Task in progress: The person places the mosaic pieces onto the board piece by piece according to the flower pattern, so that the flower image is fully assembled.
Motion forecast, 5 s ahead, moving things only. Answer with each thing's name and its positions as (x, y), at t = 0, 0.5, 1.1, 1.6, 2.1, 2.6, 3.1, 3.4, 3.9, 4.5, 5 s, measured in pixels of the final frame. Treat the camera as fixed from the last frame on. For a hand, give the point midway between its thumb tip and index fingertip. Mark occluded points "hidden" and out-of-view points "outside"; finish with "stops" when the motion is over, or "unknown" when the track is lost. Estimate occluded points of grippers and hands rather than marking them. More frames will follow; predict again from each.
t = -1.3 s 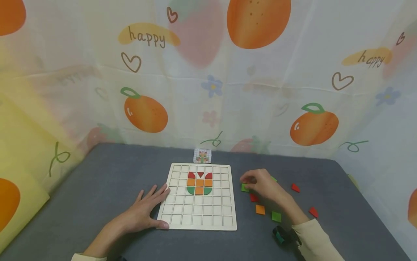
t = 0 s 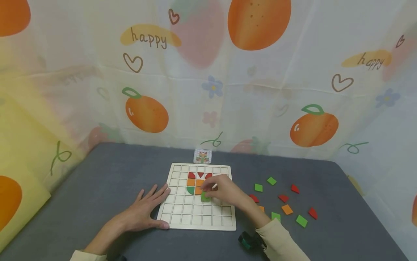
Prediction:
red quarter-circle tile: (295, 189) (295, 189) (295, 189) (295, 189) (295, 189) (295, 189) (295, 189) (295, 189) (294, 187) (290, 187) (272, 184)
right hand: (199, 193) (191, 196) (191, 196) (191, 196) (203, 192) (238, 183) (277, 182) (289, 186) (288, 188) (284, 188) (268, 182)

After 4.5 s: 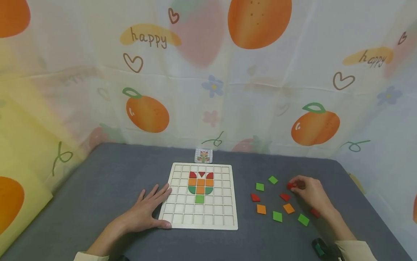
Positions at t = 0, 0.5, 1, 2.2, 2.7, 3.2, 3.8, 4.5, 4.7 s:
red quarter-circle tile: (291, 186) (273, 183) (251, 186) (212, 197) (209, 200) stops
right hand: (285, 187) (269, 181) (246, 183) (207, 193) (204, 196) (204, 197) (207, 196) (240, 191) (246, 193)

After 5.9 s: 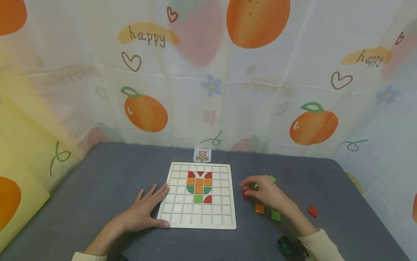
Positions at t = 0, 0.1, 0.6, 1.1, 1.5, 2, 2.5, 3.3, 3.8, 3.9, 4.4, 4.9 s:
red quarter-circle tile: (246, 195) (243, 194) (228, 192) (213, 192) (197, 193) (188, 198) stops
right hand: (238, 189) (235, 189) (220, 189) (204, 188) (189, 188) (181, 191) (181, 193) (180, 193) (190, 188) (195, 187) (227, 183) (251, 185)

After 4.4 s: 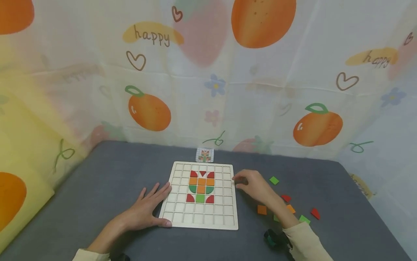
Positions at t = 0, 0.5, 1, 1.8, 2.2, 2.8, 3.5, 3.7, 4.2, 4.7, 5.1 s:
light green square tile: (261, 187) (261, 187) (262, 187) (250, 192) (240, 193) (230, 194) (220, 198) stops
right hand: (229, 183) (254, 185) (257, 185) (245, 187) (234, 188) (224, 189) (214, 193) (213, 194) (214, 195) (216, 194) (224, 191)

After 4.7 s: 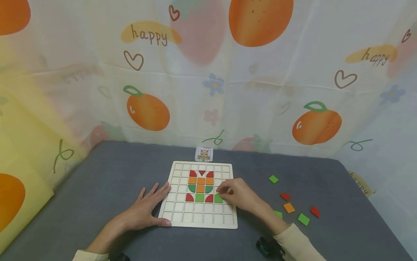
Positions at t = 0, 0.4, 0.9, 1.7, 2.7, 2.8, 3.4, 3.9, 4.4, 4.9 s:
light green square tile: (274, 179) (274, 179) (274, 179) (274, 180) (257, 182) (255, 182) (237, 182) (221, 181) (202, 186) (187, 190)
right hand: (215, 194) (223, 191) (249, 179) (268, 179) (253, 177) (250, 177) (231, 178) (215, 177) (196, 181) (181, 185)

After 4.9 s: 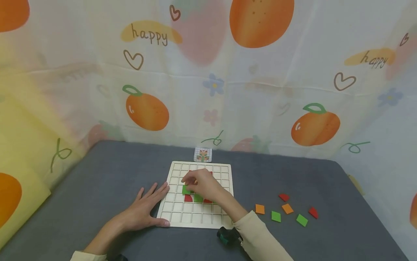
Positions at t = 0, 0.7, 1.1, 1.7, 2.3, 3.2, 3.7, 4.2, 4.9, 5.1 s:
light green square tile: (186, 190) (179, 196) stops
light green square tile: (276, 216) (276, 216) (276, 216) (276, 216) (276, 216) (276, 216) (276, 216) (276, 216) (274, 214) (270, 209)
right hand: (180, 185) (174, 192) (174, 192) (178, 189) (201, 185) (247, 187) (263, 199) (268, 214) (265, 208) (261, 204)

